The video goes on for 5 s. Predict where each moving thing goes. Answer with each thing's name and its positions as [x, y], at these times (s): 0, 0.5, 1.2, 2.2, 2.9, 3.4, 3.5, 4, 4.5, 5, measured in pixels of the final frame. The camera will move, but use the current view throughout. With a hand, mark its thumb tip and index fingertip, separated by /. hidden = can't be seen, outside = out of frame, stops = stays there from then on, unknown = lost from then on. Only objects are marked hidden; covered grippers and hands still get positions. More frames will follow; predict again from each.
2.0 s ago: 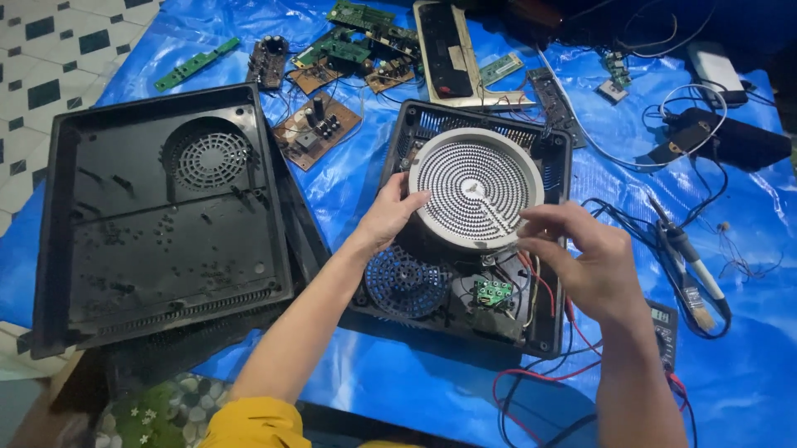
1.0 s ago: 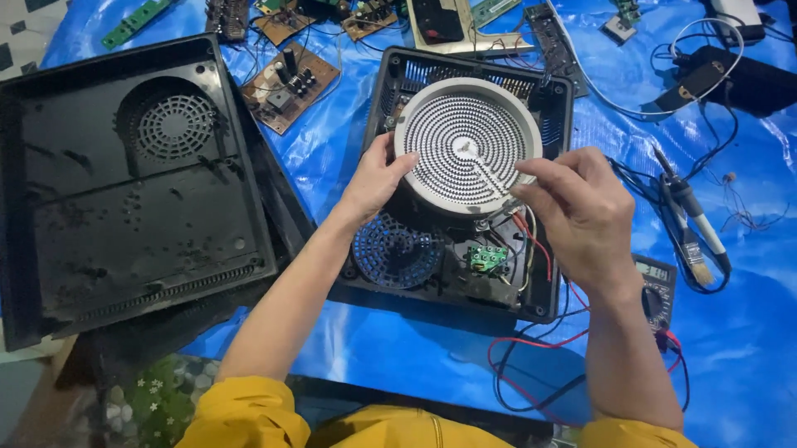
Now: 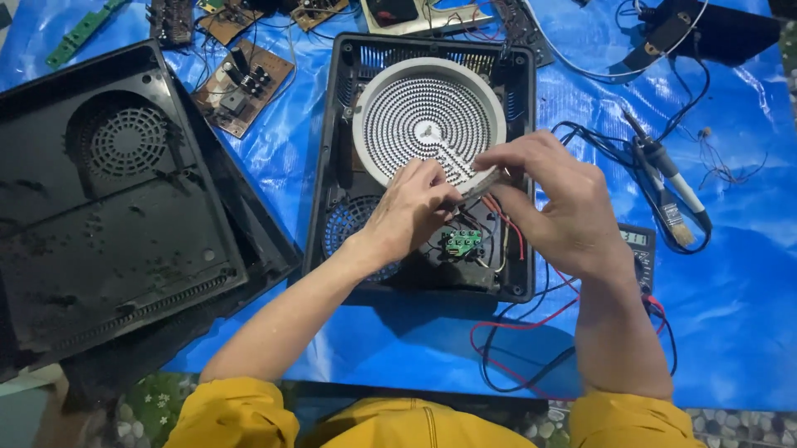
small metal wrench: [481, 185] [470, 188] [473, 182] [473, 196] [469, 192] [454, 201] [463, 197] [468, 197] [456, 195] [469, 187]
right hand: [493, 188]/[479, 162] [486, 190]/[477, 158] [472, 187]/[491, 161] [496, 205]/[473, 166] [490, 180]/[483, 153] [485, 212]/[466, 189] [478, 189]/[476, 177] [488, 200]/[460, 177] [482, 195]/[468, 174] [476, 186]/[478, 170]

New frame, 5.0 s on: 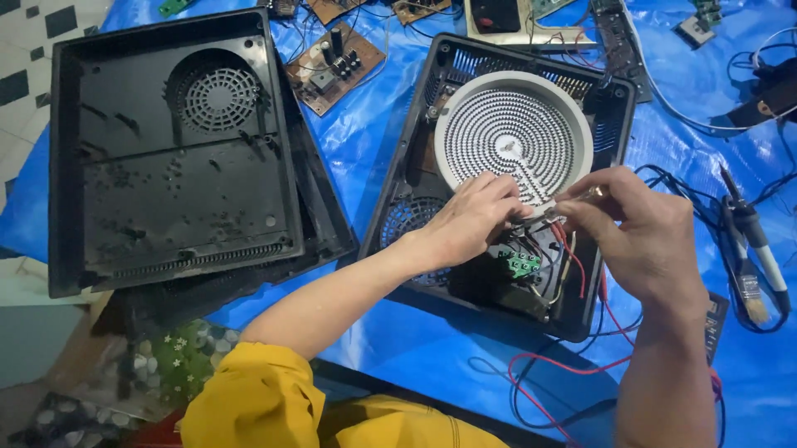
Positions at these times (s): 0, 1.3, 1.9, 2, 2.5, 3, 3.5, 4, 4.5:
small metal wrench: [558, 209] [545, 220] [554, 220] [544, 221] [559, 203] [546, 225] [537, 225] [537, 227] [540, 221]
left hand: [504, 223]/[525, 214] [504, 224]/[530, 213] [516, 225]/[524, 218] [513, 224]/[524, 216] [521, 225]/[523, 220] [514, 231]/[526, 217] stops
right hand: [565, 210]/[572, 194] [572, 231]/[558, 206] [580, 228]/[559, 194] [576, 225]/[555, 205] [558, 205]/[551, 185] [570, 223]/[549, 209] [563, 226]/[539, 208] [571, 234]/[540, 210] [558, 215]/[546, 203]

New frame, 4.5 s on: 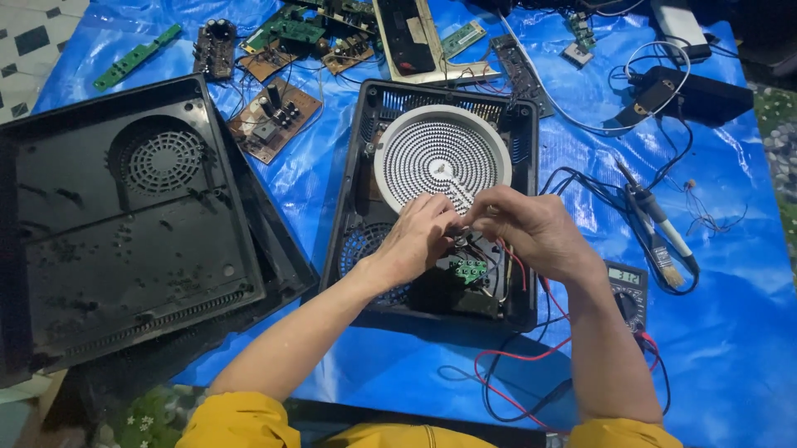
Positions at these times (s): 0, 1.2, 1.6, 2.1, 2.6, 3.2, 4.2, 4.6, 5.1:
right hand: [481, 222]/[469, 213] [490, 225]/[479, 207] [488, 221]/[475, 208] [485, 222]/[473, 211] [483, 224]/[473, 202] [484, 222]/[472, 202] [484, 222]/[473, 201] [482, 209]/[478, 204] [485, 196]/[479, 243]

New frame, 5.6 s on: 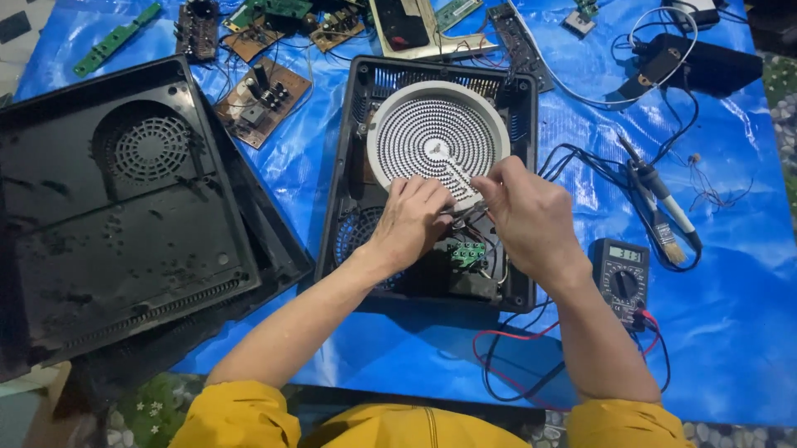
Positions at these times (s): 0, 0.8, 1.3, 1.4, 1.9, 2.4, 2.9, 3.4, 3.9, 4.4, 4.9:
right hand: [474, 176]/[492, 188] [461, 188]/[452, 184] [498, 171]/[486, 186] [498, 171]/[483, 185] [497, 172]/[481, 182] [454, 202]/[452, 240] [467, 189]/[474, 179] [483, 196]/[478, 184] [477, 201]/[475, 186] [479, 182]/[481, 173] [469, 188]/[472, 169]

